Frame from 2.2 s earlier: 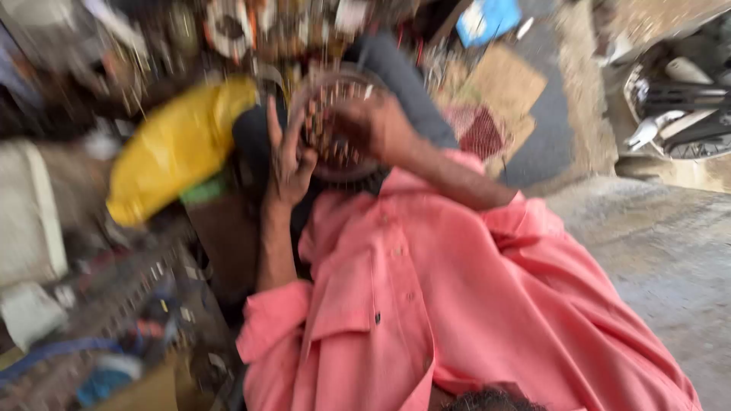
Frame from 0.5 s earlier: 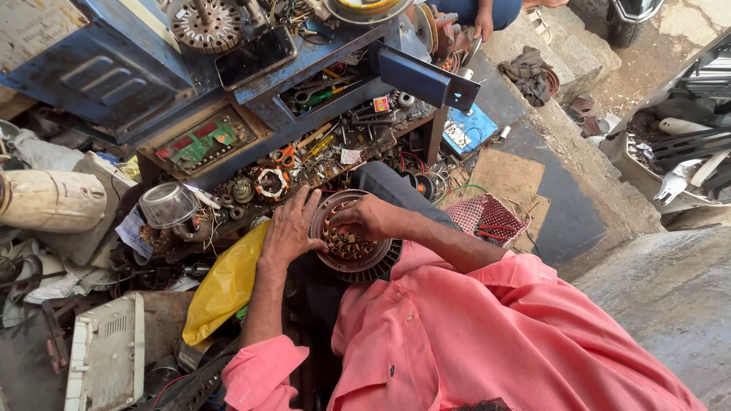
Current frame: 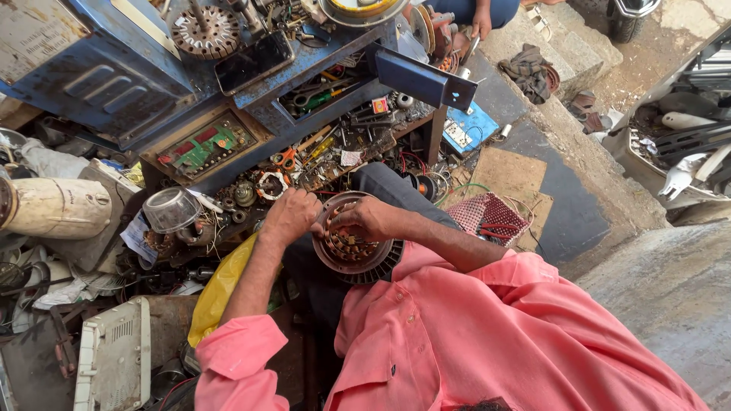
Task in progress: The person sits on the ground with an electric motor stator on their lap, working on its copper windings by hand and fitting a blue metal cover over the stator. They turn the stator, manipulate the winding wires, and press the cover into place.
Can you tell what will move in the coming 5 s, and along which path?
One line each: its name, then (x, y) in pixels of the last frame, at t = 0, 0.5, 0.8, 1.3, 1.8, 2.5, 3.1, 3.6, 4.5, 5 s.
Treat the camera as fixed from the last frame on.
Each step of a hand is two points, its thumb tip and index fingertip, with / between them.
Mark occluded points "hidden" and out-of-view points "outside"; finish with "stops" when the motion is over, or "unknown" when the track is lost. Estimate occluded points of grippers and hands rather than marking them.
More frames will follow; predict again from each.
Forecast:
round motor stator with copper windings in brown housing: (352, 234) (352, 235) (354, 231) (361, 238) (360, 239) (358, 261) (361, 255) stops
left hand: (323, 231)/(310, 209) (314, 216)/(316, 202) (312, 224)/(310, 206) (324, 241)/(317, 222) (323, 235)/(319, 219) (321, 244)/(321, 233) (320, 248)/(323, 238) (324, 246)/(327, 235) (343, 255)/(341, 232) (360, 253)/(345, 232)
right hand: (344, 235)/(331, 229) (362, 219)/(344, 204) (398, 217)/(394, 202) (395, 216)/(397, 217) (392, 218)/(393, 218) (389, 235)/(388, 234) (390, 227)/(390, 230) (391, 224)/(389, 222) (407, 217)/(410, 212) (406, 218)/(408, 211)

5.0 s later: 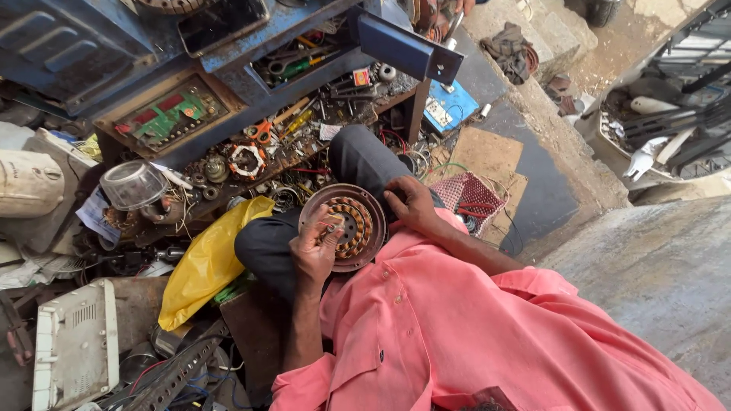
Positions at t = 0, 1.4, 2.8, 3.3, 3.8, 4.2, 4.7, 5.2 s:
round motor stator with copper windings in brown housing: (344, 227) (341, 225) (365, 257) (362, 255) (352, 239) (351, 228) (344, 229) (340, 232)
right hand: (388, 194)/(390, 187) (341, 242)/(331, 223) (394, 252)/(395, 230) (395, 252)/(394, 234) (391, 256)/(387, 199) (392, 246)/(386, 192) (378, 215)/(378, 192) (377, 209)/(378, 195)

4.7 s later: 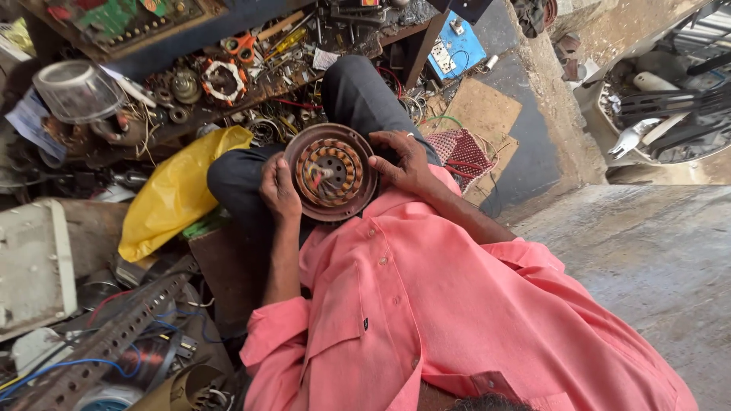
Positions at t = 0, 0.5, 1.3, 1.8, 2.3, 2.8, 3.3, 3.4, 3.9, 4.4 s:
left hand: (280, 160)/(282, 153) (239, 164)/(275, 144) (253, 154)/(285, 139) (251, 153)/(284, 139) (252, 149)/(286, 136) (254, 151)/(289, 138) stops
right hand: (369, 162)/(372, 136) (369, 155)/(372, 139) stops

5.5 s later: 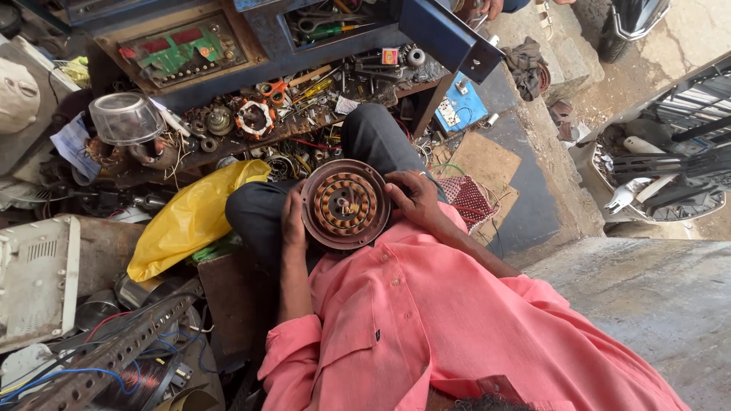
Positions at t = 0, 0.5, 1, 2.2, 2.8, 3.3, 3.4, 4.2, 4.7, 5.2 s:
left hand: (289, 188)/(307, 177) (276, 190)/(304, 177) (282, 174)/(300, 167) (295, 176)/(296, 171) (298, 180)/(298, 173) (302, 180)/(301, 174) (302, 180)/(301, 174) (306, 179)/(303, 172) stops
right hand: (387, 187)/(388, 175) (387, 187)/(388, 175) (387, 186)/(388, 175) (375, 198)/(381, 179) (378, 198)/(383, 180) (381, 195)/(385, 180) (381, 195)/(385, 179) (383, 193)/(386, 178) stops

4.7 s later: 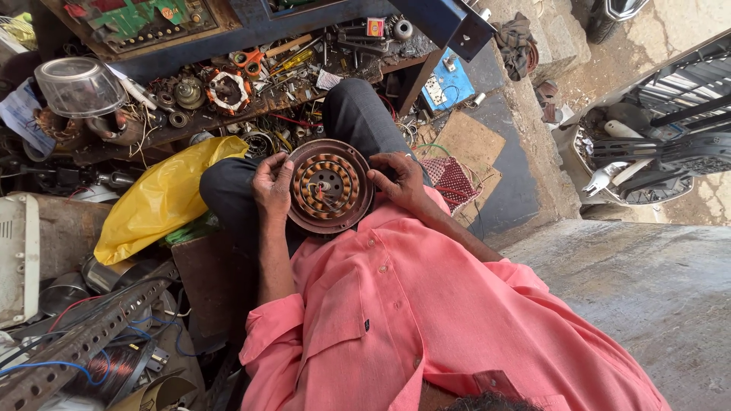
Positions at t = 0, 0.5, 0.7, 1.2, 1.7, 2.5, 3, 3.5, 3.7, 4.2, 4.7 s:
round motor stator with copper windings in brown housing: (327, 186) (327, 187) (326, 189) (317, 193) stops
left hand: (290, 158)/(285, 149) (289, 160)/(284, 151) (288, 163)/(282, 153) (277, 169)/(271, 158) (266, 173)/(261, 163) stops
right hand: (370, 173)/(372, 158) (371, 175)/(374, 161) (370, 176)/(373, 162) (364, 182)/(368, 167) stops

